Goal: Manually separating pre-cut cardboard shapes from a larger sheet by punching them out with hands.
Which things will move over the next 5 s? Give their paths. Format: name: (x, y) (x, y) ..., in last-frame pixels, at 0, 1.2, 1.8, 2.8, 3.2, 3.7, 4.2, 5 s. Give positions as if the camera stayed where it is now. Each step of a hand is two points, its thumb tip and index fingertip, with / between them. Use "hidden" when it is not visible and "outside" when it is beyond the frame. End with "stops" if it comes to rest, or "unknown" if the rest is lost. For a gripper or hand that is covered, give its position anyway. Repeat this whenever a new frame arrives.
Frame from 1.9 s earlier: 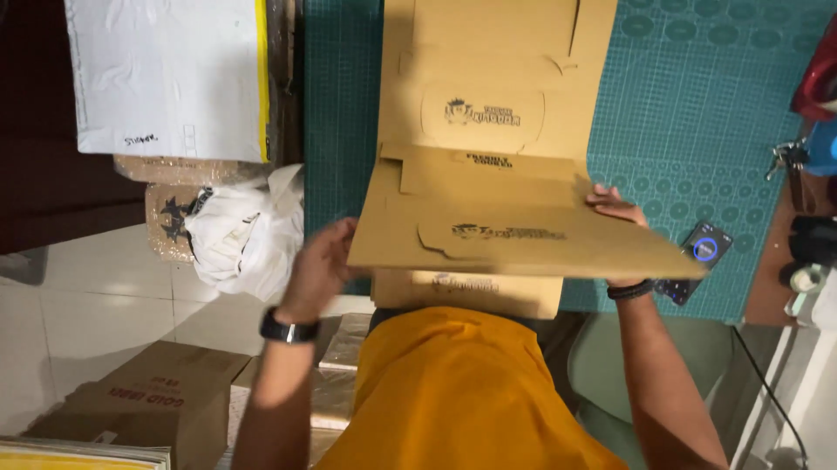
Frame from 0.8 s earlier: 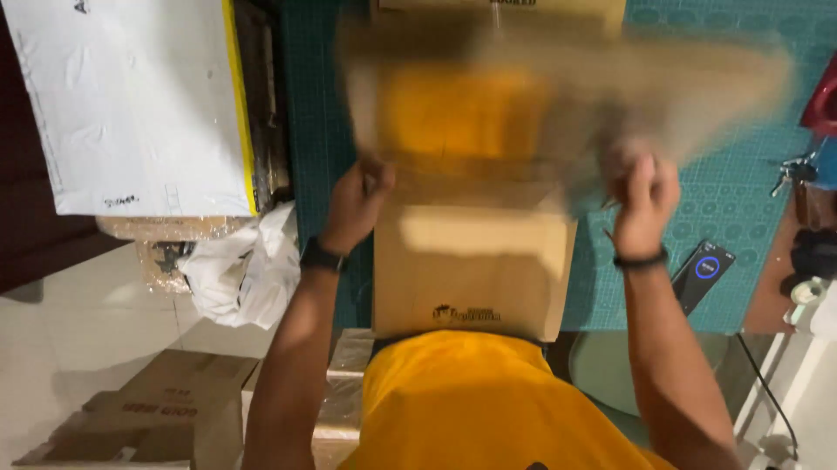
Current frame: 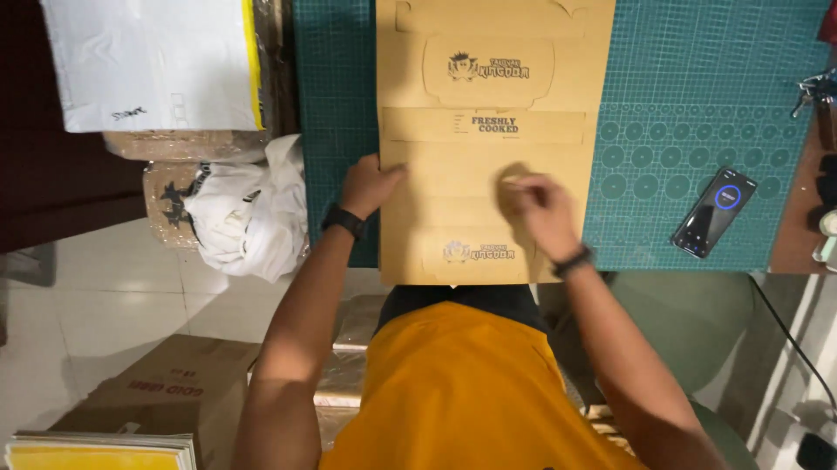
stack of printed die-cut cardboard sheets: (487, 112) (456, 111) (483, 113) stops
left hand: (414, 169)/(403, 167) (440, 176)/(417, 171) (393, 211)/(383, 200) (406, 214)/(381, 221) (425, 243)/(405, 237) (423, 214)/(403, 212) (424, 222)/(431, 228) (418, 201)/(403, 199)
right hand: (522, 194)/(516, 185) (426, 148)/(439, 164) (401, 215)/(416, 224) (423, 208)/(427, 213) (436, 244)/(451, 242) (433, 243)/(445, 250) (450, 236)/(459, 249) (412, 184)/(422, 193)

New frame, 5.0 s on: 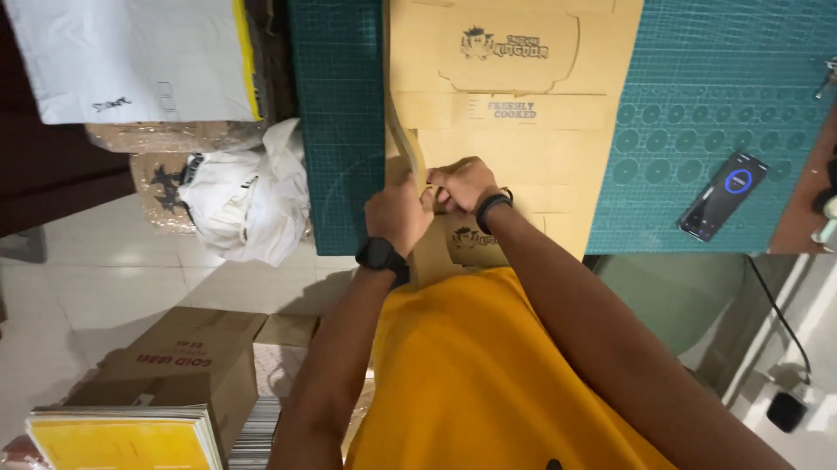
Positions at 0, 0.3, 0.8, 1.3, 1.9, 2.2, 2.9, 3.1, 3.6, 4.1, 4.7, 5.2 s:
left hand: (430, 194)/(414, 190) (420, 181)/(408, 187) (420, 181)/(410, 192) (427, 194)/(415, 192) (416, 193)/(396, 187) (409, 203)/(393, 185) (415, 196)/(394, 186) (410, 192)/(390, 190) (439, 196)/(423, 168) (562, 162)/(515, 99) (567, 159)/(506, 91) (567, 159)/(500, 86)
right hand: (424, 177)/(433, 183) (429, 202)/(440, 223) (434, 198)/(441, 219) (435, 198)/(438, 212) (417, 206)/(425, 206) (424, 202)/(440, 220) (424, 208)/(442, 219) (536, 211)/(532, 210) (580, 221)/(571, 221) (563, 204)/(565, 204) (570, 201)/(579, 192) (565, 172)/(575, 188)

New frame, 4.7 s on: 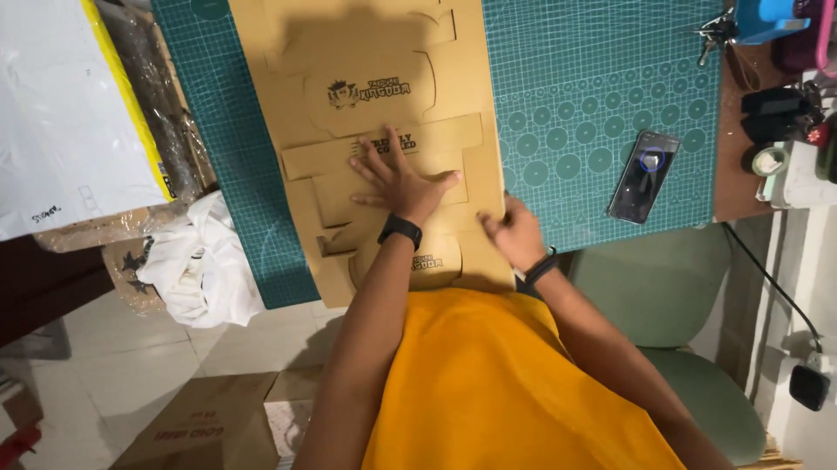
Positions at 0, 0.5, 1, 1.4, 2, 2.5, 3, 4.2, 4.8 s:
left hand: (462, 175)/(386, 126) (462, 175)/(378, 124) (464, 172)/(376, 124) (464, 171)/(376, 125) (458, 175)/(376, 125) (456, 146)/(372, 122) (452, 143)/(369, 122) (452, 141)/(365, 123) (445, 138)/(353, 145)
right hand: (478, 213)/(492, 202) (470, 187)/(489, 199) (472, 183)/(491, 198) (478, 185)/(499, 204) (474, 184)/(497, 200) (462, 159)/(469, 164) (464, 160)/(471, 164) (478, 150)/(476, 158) (459, 101)/(475, 101)

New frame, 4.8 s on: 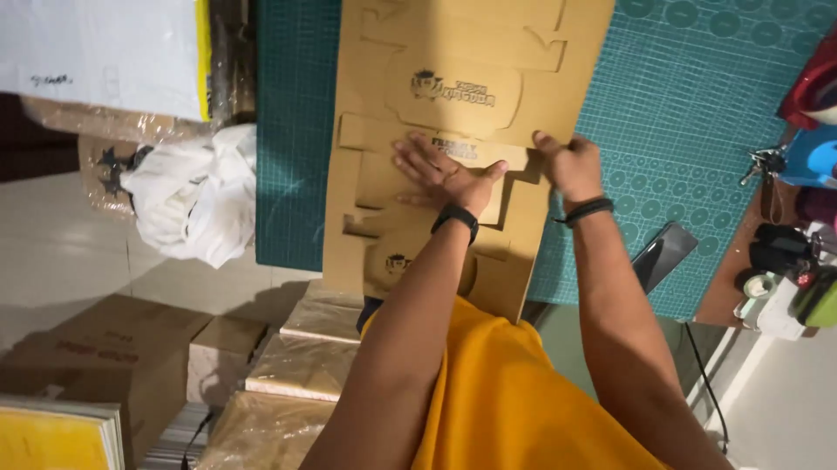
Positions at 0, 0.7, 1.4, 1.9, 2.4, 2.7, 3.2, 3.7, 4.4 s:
left hand: (502, 164)/(411, 136) (488, 167)/(411, 138) (509, 252)/(449, 173) (509, 251)/(456, 170) (505, 246)/(453, 169) (495, 242)/(454, 171) (483, 236)/(453, 168) (481, 240)/(456, 167) (453, 307)/(450, 294)
right hand: (526, 133)/(537, 138) (537, 173)/(537, 164) (521, 242)/(525, 238) (513, 243)/(524, 240) (499, 238)/(513, 244) (503, 242)/(509, 246) (519, 214)/(503, 225) (536, 211)/(521, 223) (562, 235)/(518, 239)

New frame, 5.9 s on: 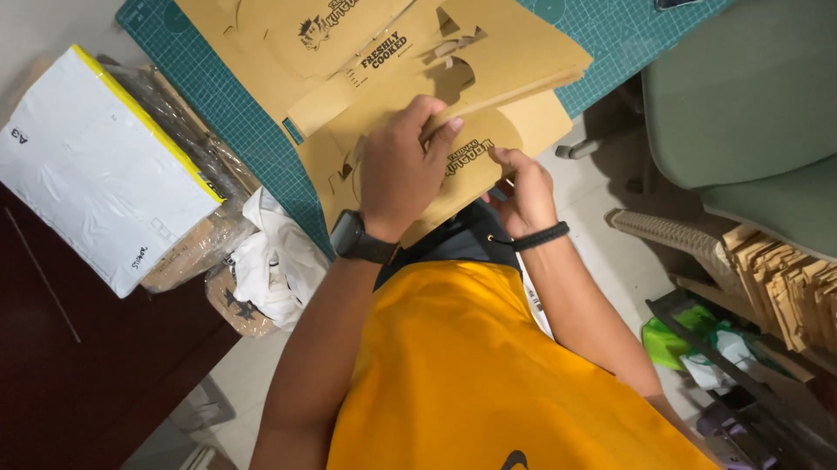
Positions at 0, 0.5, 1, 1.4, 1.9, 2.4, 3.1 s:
stack of printed die-cut cardboard sheets: (379, 55) (383, 46) (428, 42) (431, 33) (404, 10) (357, 20) (373, 54)
printed cardboard box cutout: (438, 120) (437, 124) (434, 126) (432, 124) (424, 124) (623, 129) outside
left hand: (459, 119)/(444, 121) (465, 131)/(448, 125) (451, 121)/(446, 118) (427, 81)/(420, 88) (386, 36)/(376, 37) (407, 81)/(396, 89) (493, 228)/(503, 211)
right hand: (494, 150)/(503, 154) (486, 166)/(492, 169) (467, 157)/(487, 163) (476, 168)/(492, 169) (471, 169)/(482, 157) (675, 187)/(693, 170) outside

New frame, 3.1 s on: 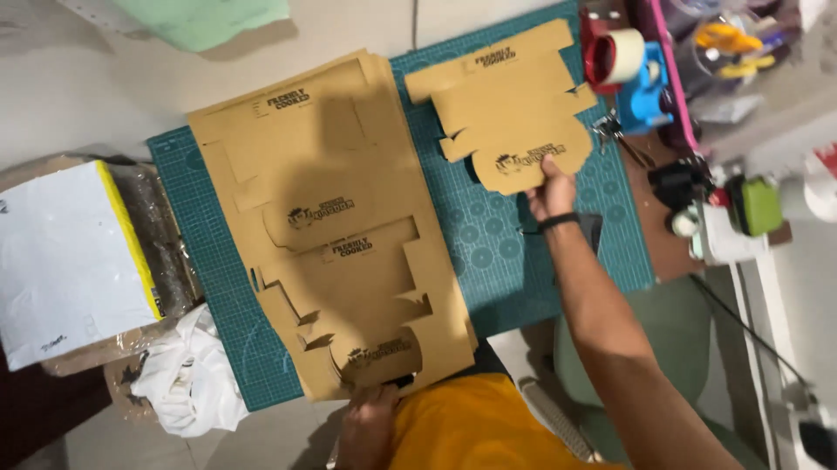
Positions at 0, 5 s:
stack of printed die-cut cardboard sheets: (337, 238) (334, 220)
printed cardboard box cutout: (505, 110) (517, 72)
right hand: (545, 154)/(546, 147) (424, 293)/(424, 288)

